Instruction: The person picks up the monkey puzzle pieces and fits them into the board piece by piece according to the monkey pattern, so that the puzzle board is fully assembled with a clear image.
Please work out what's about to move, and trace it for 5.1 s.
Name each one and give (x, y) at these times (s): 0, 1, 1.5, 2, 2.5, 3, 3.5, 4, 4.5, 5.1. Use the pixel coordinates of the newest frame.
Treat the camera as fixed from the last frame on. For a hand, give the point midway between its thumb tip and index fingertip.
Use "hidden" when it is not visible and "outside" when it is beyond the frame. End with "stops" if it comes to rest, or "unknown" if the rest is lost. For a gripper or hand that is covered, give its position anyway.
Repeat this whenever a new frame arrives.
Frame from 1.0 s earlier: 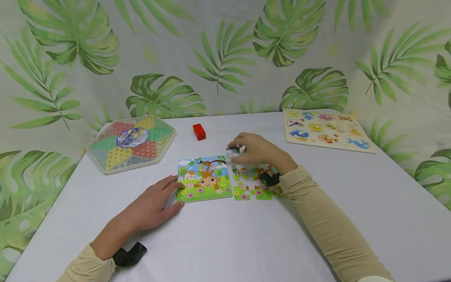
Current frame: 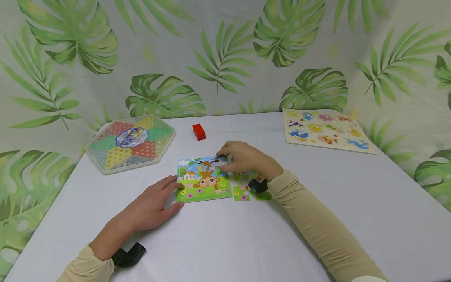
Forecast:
right hand: (222, 162) (217, 166) (216, 166) (218, 165) (222, 163) (231, 167) (238, 170) (241, 174) stops

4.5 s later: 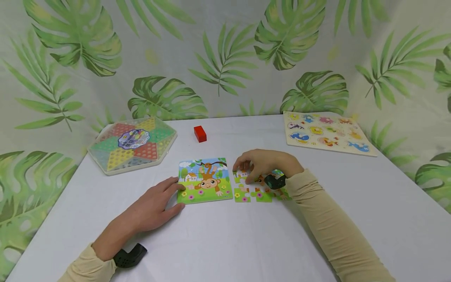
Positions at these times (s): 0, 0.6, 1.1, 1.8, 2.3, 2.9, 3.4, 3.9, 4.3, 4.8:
little house puzzle piece: (241, 176) (241, 175) (241, 175) (236, 169) (232, 168) (228, 169) (224, 170) (217, 170) (208, 170) (198, 174)
right hand: (242, 177) (242, 177) (242, 176) (237, 169) (234, 168) (231, 168) (228, 168) (220, 168) (212, 170) (203, 175)

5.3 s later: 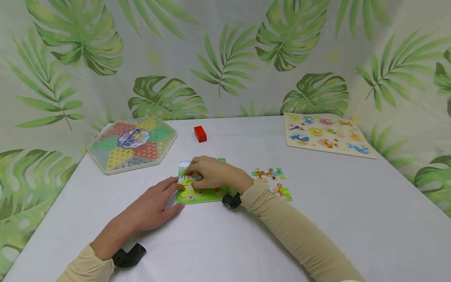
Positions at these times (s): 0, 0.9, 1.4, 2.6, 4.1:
right hand: (193, 179) (192, 181) (194, 182) (239, 170) (259, 176)

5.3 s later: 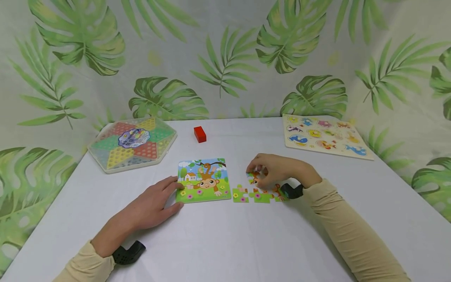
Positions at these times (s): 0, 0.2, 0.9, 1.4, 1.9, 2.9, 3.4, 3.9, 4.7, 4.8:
monkey face puzzle piece: (254, 178) (254, 178) (252, 179) (254, 178) (255, 177) (255, 177) (249, 173) (233, 171) (212, 175) (209, 176)
right hand: (255, 179) (255, 178) (254, 179) (254, 179) (256, 177) (256, 175) (249, 171) (235, 169) (214, 173) (213, 174)

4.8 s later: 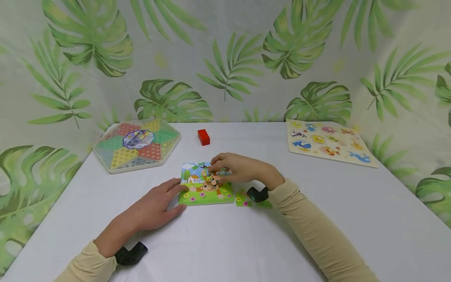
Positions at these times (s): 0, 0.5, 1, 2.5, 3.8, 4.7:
right hand: (216, 176) (211, 180) (210, 183) (208, 187) (208, 185) (241, 167)

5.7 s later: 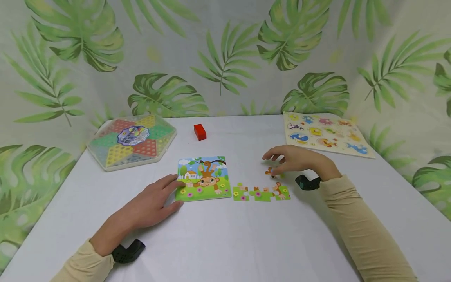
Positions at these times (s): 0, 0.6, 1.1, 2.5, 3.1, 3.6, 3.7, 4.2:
monkey ear and tree puzzle piece: (273, 172) (273, 172) (274, 173) (272, 174) (274, 173) (266, 167) (264, 166) (250, 165)
right hand: (270, 166) (273, 171) (274, 173) (273, 174) (275, 173) (267, 167) (264, 166) (251, 165)

